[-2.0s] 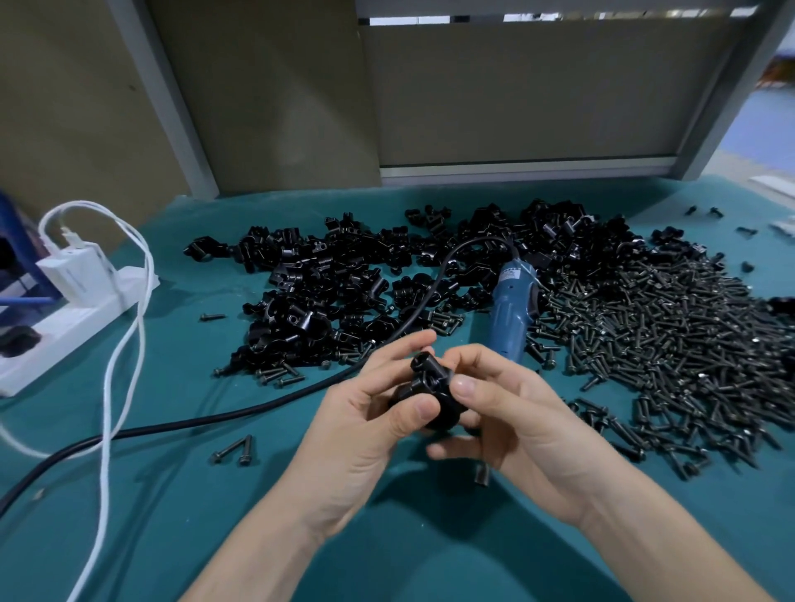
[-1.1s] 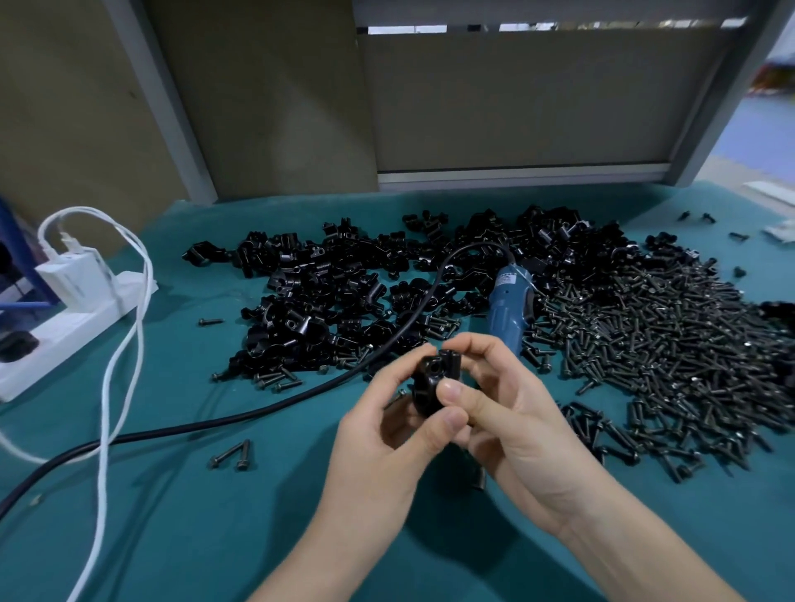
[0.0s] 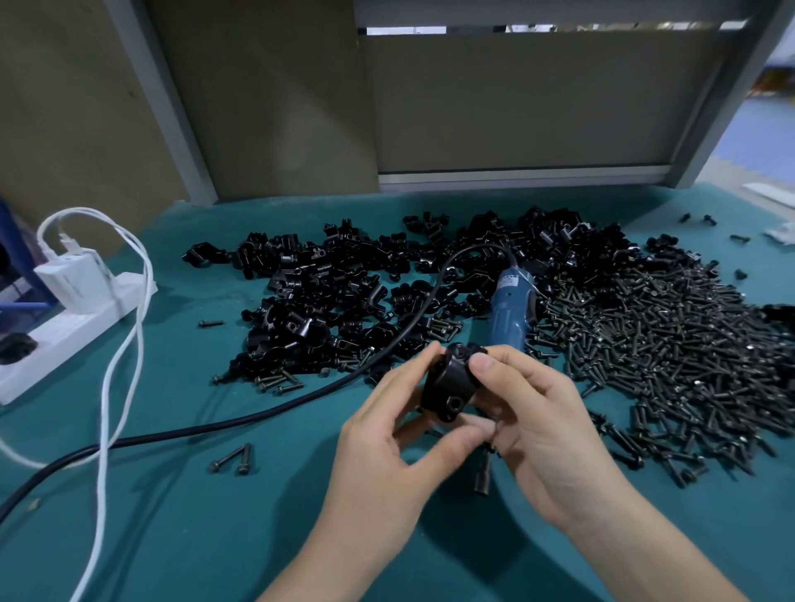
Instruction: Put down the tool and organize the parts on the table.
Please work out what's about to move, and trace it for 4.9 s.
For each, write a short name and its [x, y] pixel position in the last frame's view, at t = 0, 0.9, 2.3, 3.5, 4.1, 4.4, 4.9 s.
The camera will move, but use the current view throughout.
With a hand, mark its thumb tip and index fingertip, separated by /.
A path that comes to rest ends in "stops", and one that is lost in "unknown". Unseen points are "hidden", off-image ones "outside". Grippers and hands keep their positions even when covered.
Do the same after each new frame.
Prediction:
black clamp half: [441, 387] [423, 386] [423, 385] [414, 395] [408, 390] [403, 388] [405, 378]
black clamp half: [461, 374] [444, 376] [438, 384] [429, 395] [424, 390] [425, 389] [437, 382]
dark metal screw: hidden hidden hidden [499, 356] [435, 389] [435, 383] [434, 373]
left hand: [480, 434]/[451, 343] [469, 425]/[434, 344] [429, 401]/[427, 365] [420, 408]/[419, 384] [438, 414]/[423, 365] [430, 396]/[414, 376] [429, 405]/[407, 371]
right hand: [472, 368]/[454, 374] [463, 390]/[444, 337] [469, 364]/[465, 342] [497, 369]/[501, 363] [430, 401]/[438, 399] [433, 393]/[441, 390] [445, 386]/[452, 373]

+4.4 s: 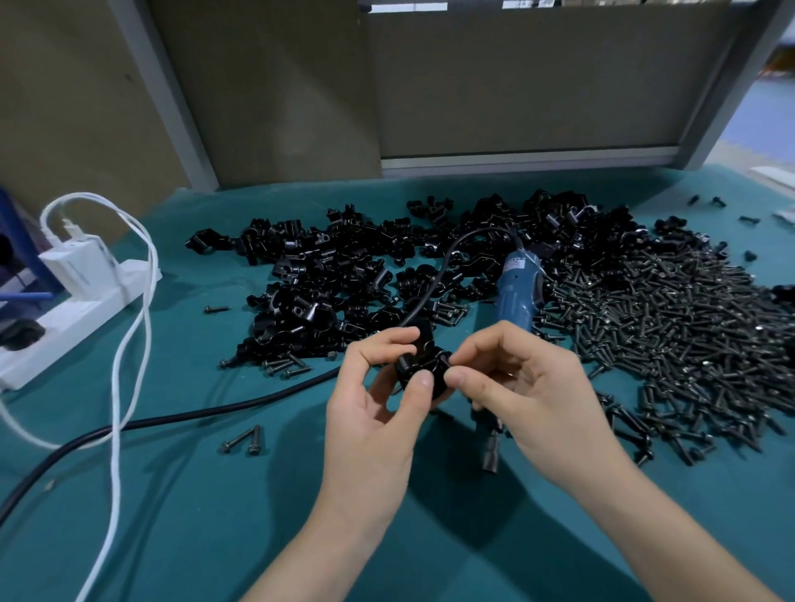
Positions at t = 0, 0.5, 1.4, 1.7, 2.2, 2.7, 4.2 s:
black clamp half: [412, 367] [414, 357] [424, 357] [420, 360] [431, 373] [424, 370] [431, 377]
black clamp half: [435, 369] [446, 361] [447, 373] [456, 367] [469, 368] [465, 360] [472, 366]
dark metal screw: [445, 362] [444, 352] [454, 352] [455, 353] [455, 354] [477, 348] [468, 354]
left hand: [439, 375]/[423, 355] [438, 385]/[416, 350] [417, 356]/[438, 330] [414, 350]/[433, 330] [448, 373]/[447, 347] [450, 385]/[440, 355] [461, 390]/[456, 361]
right hand: [442, 373]/[450, 369] [454, 365]/[461, 352] [452, 368]/[456, 340] [465, 360]/[466, 334] [476, 351]/[464, 340] [494, 357]/[479, 334] [482, 338]/[479, 348]

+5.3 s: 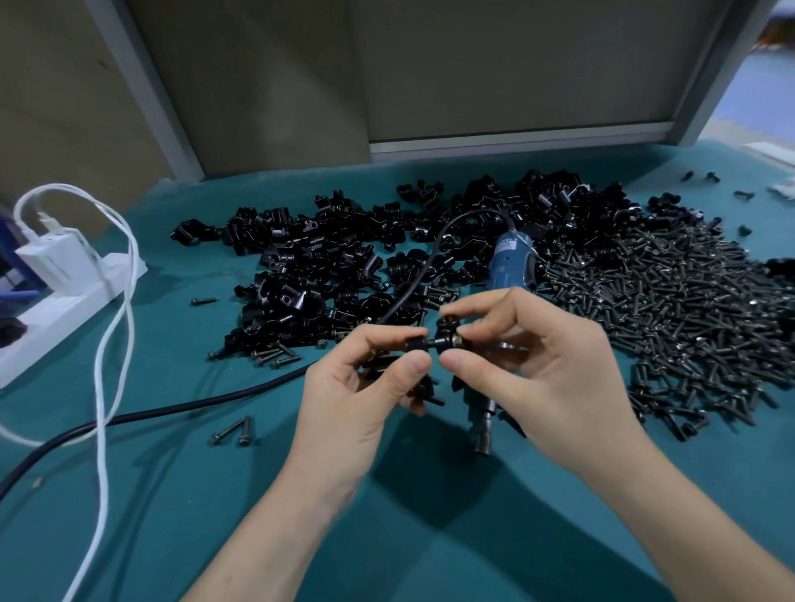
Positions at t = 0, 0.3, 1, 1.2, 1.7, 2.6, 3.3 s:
black clamp half: [407, 366] [407, 367] [393, 357] [390, 356] [399, 354] [406, 366] [413, 373]
black clamp half: [451, 346] [449, 343] [446, 355] [442, 349] [433, 353] [427, 367] [431, 373]
dark metal screw: [447, 341] [446, 344] [433, 346] [451, 340] [440, 346] [432, 348] [439, 359]
left hand: [443, 369]/[432, 340] [439, 366]/[437, 341] [436, 361]/[427, 327] [435, 367]/[417, 316] [439, 365]/[429, 334] [420, 365]/[446, 352] [429, 379]/[446, 369]
right hand: [443, 353]/[472, 349] [444, 355]/[470, 353] [447, 358]/[463, 355] [445, 361]/[463, 349] [438, 358]/[444, 341] [426, 389]/[422, 339] [484, 306]/[487, 281]

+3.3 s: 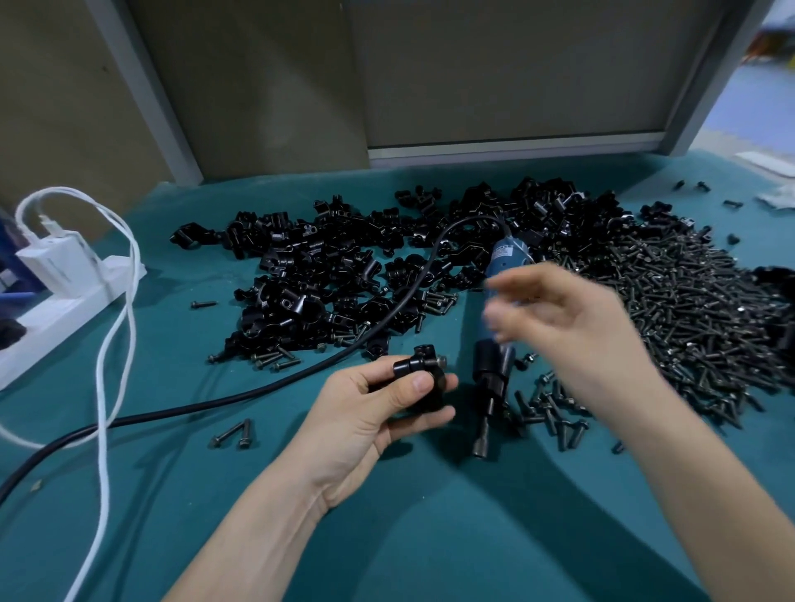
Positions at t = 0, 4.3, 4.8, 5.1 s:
black clamp half: [412, 376] [354, 355] [340, 356] [331, 348]
black clamp half: [430, 376] [380, 352] [395, 390] [404, 413]
dark metal screw: [439, 362] [357, 321] hidden hidden
left hand: [428, 382]/[444, 372] [338, 312]/[388, 350] [321, 311]/[385, 324] [314, 310]/[363, 325]

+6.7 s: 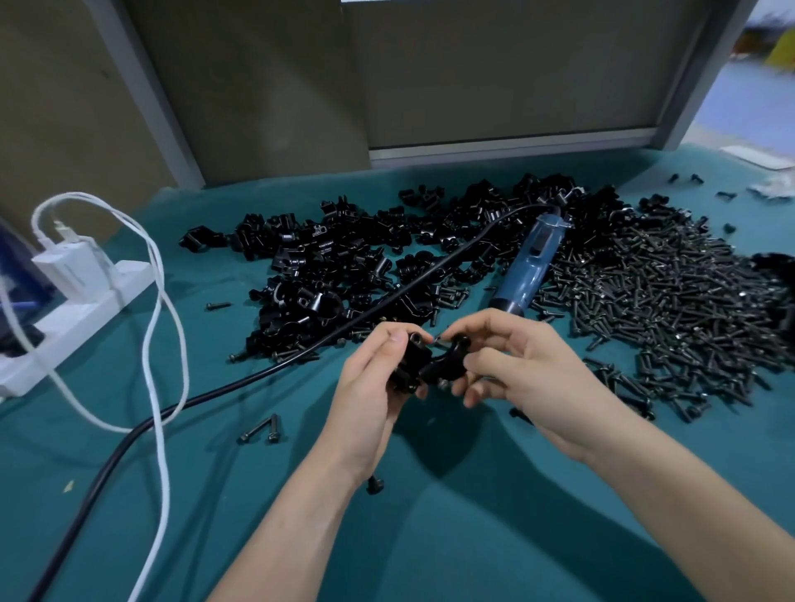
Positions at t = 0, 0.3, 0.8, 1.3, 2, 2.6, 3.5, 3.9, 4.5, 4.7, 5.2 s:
black clamp half: [409, 362] [410, 361] [411, 371] [417, 383] [417, 379] [428, 359] [448, 359] [442, 364] [444, 353] [445, 358] [450, 360]
black clamp half: [447, 361] [444, 356] [460, 345] [441, 355] [439, 359] [469, 358] [478, 351] [477, 358] [480, 349] stops
left hand: [409, 333]/[437, 348] [409, 334]/[439, 344] [406, 323]/[440, 341] [406, 323]/[449, 356] [409, 327]/[439, 360] [442, 355]/[445, 328] [468, 356]/[480, 322] [473, 375]/[471, 341] [456, 363]/[459, 318] [460, 366]/[468, 325] [465, 364]/[453, 344]
right hand: [465, 362]/[439, 345] [453, 364]/[437, 329] [466, 363]/[441, 323] [458, 368]/[430, 342] [455, 370]/[428, 346] [468, 354]/[454, 363] [490, 330]/[441, 335] [482, 339]/[480, 333] [472, 354]/[495, 327] [474, 356]/[485, 322] [472, 359]/[493, 340]

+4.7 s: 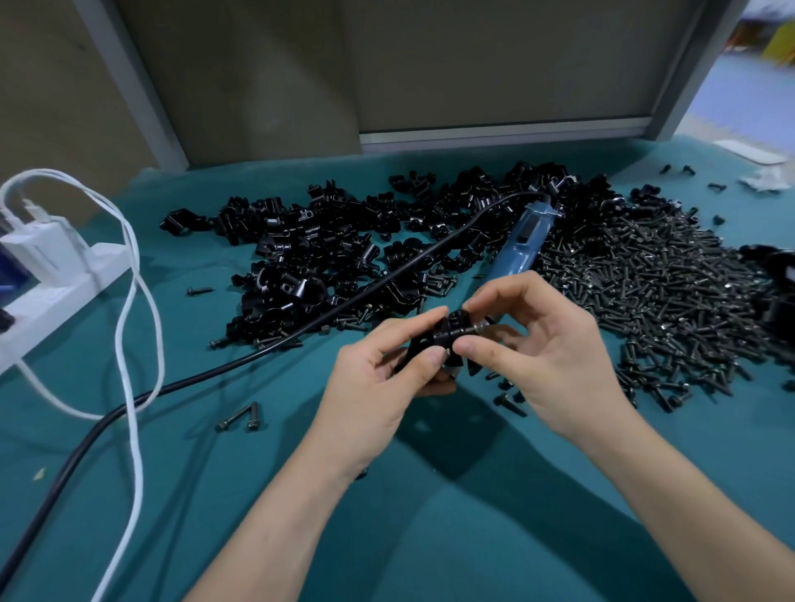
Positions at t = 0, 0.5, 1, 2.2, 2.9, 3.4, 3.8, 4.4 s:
black clamp half: [460, 335] [459, 338] [462, 342] [465, 346] [456, 351] [442, 344] [447, 347] [438, 352]
left hand: [443, 353]/[452, 312] [448, 352]/[436, 331] [439, 339]/[441, 333] [418, 341]/[444, 322] [437, 338]/[443, 321] [457, 357]/[451, 328] [460, 367]/[457, 325] [447, 370]/[444, 337]
right hand: [456, 343]/[469, 308] [454, 346]/[477, 327] [468, 329]/[466, 311] [480, 330]/[468, 315] [471, 339]/[471, 325] [459, 347]/[452, 334] [459, 363]/[438, 334] [477, 242]/[520, 261]

